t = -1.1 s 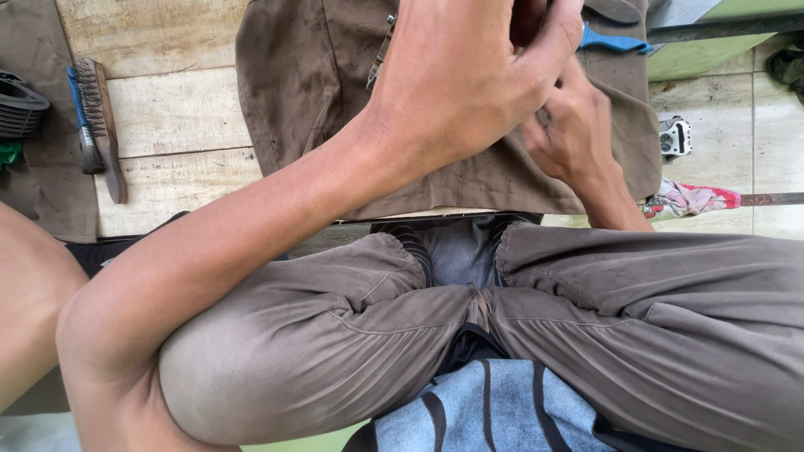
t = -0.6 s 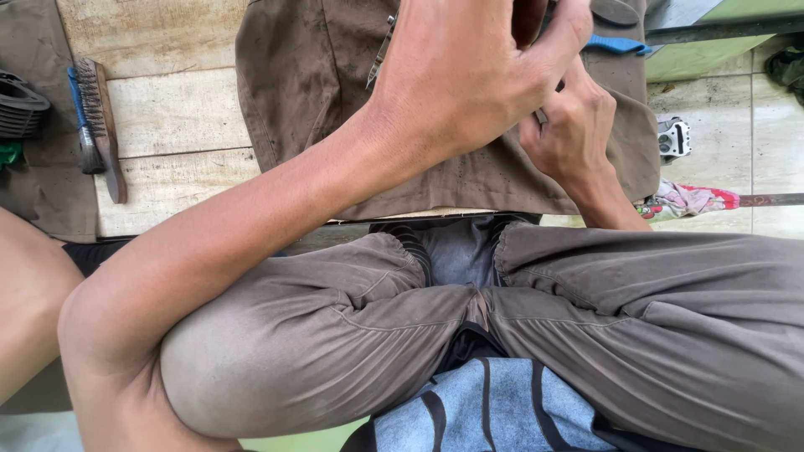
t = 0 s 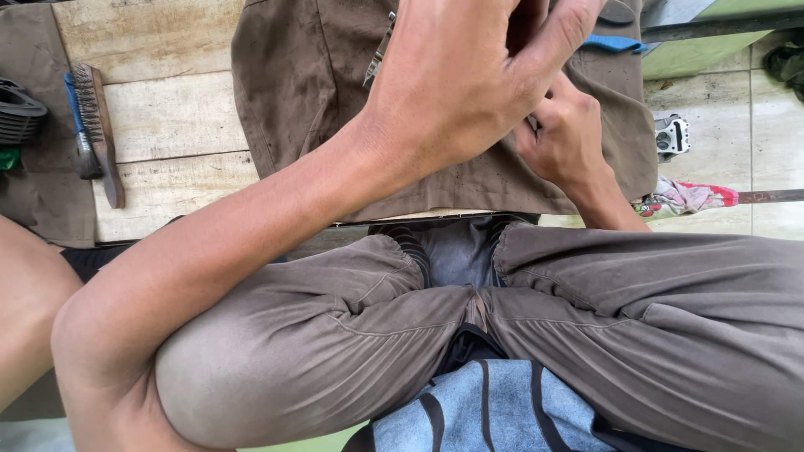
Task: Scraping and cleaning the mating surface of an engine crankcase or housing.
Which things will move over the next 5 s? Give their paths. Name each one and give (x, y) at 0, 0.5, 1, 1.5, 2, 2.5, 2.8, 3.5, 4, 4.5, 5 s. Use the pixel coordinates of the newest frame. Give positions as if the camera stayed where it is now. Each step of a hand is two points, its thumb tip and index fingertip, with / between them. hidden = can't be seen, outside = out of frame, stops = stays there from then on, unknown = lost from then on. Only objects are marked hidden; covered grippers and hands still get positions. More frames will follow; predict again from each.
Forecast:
grey metal engine crankcase: (481, 31) (493, 26) (512, 28) (516, 25) (521, 41) (500, 61) (486, 62) (455, 69) (448, 77) (450, 87) (457, 86)
flat steel scraper blade: (533, 123) hidden hidden hidden hidden (608, 132) (636, 49) (622, 58) (601, 101) (583, 134) (559, 148)
thin dark metal rod tool: hidden hidden hidden hidden hidden hidden hidden hidden (361, 108) (360, 113) (355, 141)
left hand: (589, 4)/(544, 11) (607, 13)/(575, 10) (604, 23)/(572, 23) (603, 16)/(578, 7) (584, 106)/(570, 96) (566, 194)/(576, 180) (504, 214)/(530, 202) (417, 171)/(421, 164) (383, 111)/(365, 89) (354, 116)/(354, 90) (381, 126)/(382, 83)
right hand: (514, 106)/(513, 88) (536, 90)/(533, 86) (537, 87)/(537, 81) (539, 96)/(536, 87) (548, 100)/(555, 99) (591, 140)/(578, 115) (681, 50)/(668, 43) (635, 83)/(636, 70) (627, 113)/(625, 100) (614, 153)/(608, 133) (586, 167)/(583, 145)

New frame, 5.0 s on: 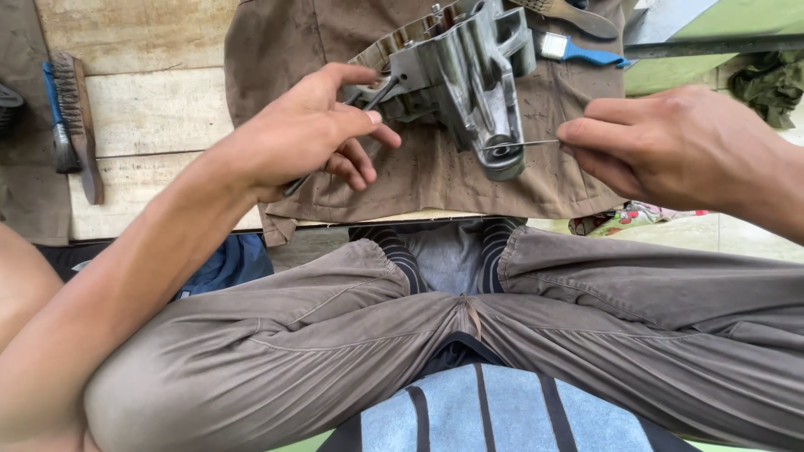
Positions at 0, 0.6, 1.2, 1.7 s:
flat steel scraper blade: (550, 142) (551, 81) (556, 104) (541, 94)
left hand: (373, 116)/(373, 74) (375, 112)/(382, 89) (380, 113)/(389, 83) (371, 106)/(382, 81)
right hand: (577, 161)/(574, 139) (581, 97)/(527, 67) (604, 108)/(531, 91) (604, 105)/(538, 82)

